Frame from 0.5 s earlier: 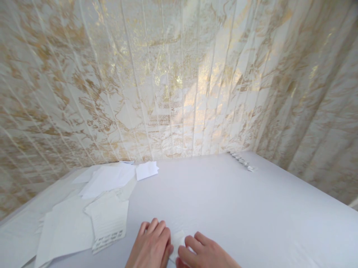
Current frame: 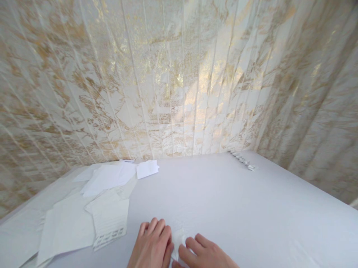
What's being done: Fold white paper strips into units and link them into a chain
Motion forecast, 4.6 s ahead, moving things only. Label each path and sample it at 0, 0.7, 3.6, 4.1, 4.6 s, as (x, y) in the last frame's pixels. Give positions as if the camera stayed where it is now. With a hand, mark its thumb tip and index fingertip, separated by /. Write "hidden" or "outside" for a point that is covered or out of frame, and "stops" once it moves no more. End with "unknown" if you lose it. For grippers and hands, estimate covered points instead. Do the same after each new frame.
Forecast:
right hand: (174, 261)/(180, 261) (179, 266)/(180, 262) (183, 252)/(174, 242) (187, 245)/(183, 251) (184, 243)/(180, 246)

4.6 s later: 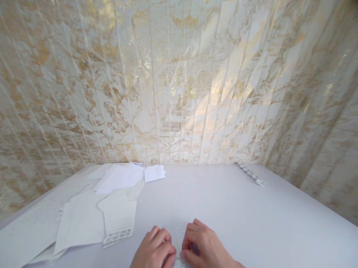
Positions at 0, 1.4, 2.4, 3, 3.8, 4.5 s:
small folded white paper: (178, 253) (178, 257) (180, 254) (180, 248) (177, 250) (177, 244)
left hand: (168, 252)/(170, 259) (163, 256)/(171, 253) (170, 252)/(172, 255) (168, 254)/(173, 254) (167, 256)/(176, 244) (171, 247)/(167, 249)
right hand: (188, 253)/(185, 256) (193, 252)/(182, 247) (187, 247)/(184, 248) (187, 253)/(182, 244) (183, 253)/(179, 237) (184, 258)/(182, 242)

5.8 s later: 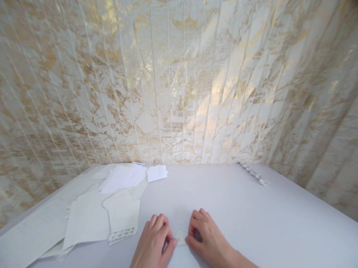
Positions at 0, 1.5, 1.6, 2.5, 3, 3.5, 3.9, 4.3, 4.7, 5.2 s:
small folded white paper: (180, 237) (183, 239) (182, 241) (184, 238) (177, 224) (174, 229) (174, 231) (177, 231) (179, 237) (180, 238)
left hand: (171, 240)/(172, 246) (174, 239)/(177, 242) (175, 249)/(177, 245) (177, 238)/(176, 244) (174, 228)/(173, 227) (173, 227)/(174, 227) (174, 235)/(173, 228) (175, 236)/(178, 229) (175, 236)/(178, 230) (175, 236)/(173, 237)
right hand: (191, 237)/(191, 240) (200, 231)/(186, 235) (195, 240)/(184, 240) (203, 215)/(195, 207) (188, 226)/(183, 232) (178, 236)/(173, 241) (176, 250)/(171, 232) (176, 248)/(176, 234) (181, 237)/(177, 228) (184, 236)/(179, 237)

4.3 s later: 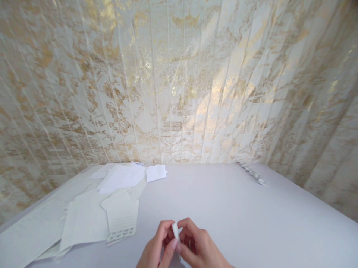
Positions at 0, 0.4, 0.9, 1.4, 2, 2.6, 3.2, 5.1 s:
small folded white paper: (176, 232) (178, 237) (179, 238) (176, 240) (176, 243) (177, 241) (175, 236) (177, 241)
left hand: (174, 237)/(177, 229) (174, 236)/(177, 230) (174, 236)/(172, 238) (179, 238)/(173, 245) (182, 239)/(170, 254) (176, 233)/(169, 246) (175, 230)/(171, 244) (176, 237)/(169, 244)
right hand: (175, 248)/(175, 234) (180, 238)/(176, 228) (184, 236)/(179, 237) (178, 239)/(180, 245) (179, 238)/(184, 246) (180, 238)/(179, 235) (184, 254)/(175, 247) (183, 235)/(180, 237)

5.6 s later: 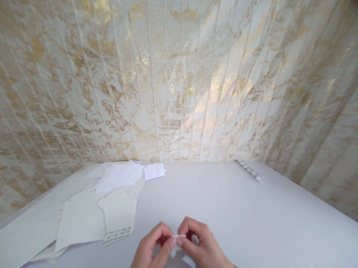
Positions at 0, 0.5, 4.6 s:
right hand: (175, 237)/(184, 245) (179, 233)/(188, 240) (176, 234)/(183, 237)

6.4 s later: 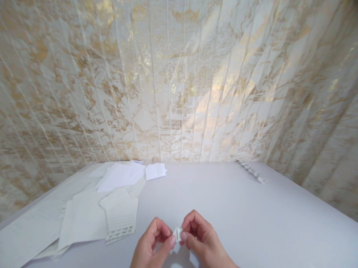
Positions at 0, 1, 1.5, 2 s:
small folded white paper: (178, 234) (180, 240) (184, 222) hidden
left hand: (176, 233)/(168, 240) (180, 236)/(172, 253) unknown
right hand: (182, 233)/(184, 232) (180, 228)/(182, 239) (188, 214)/(186, 224) unknown

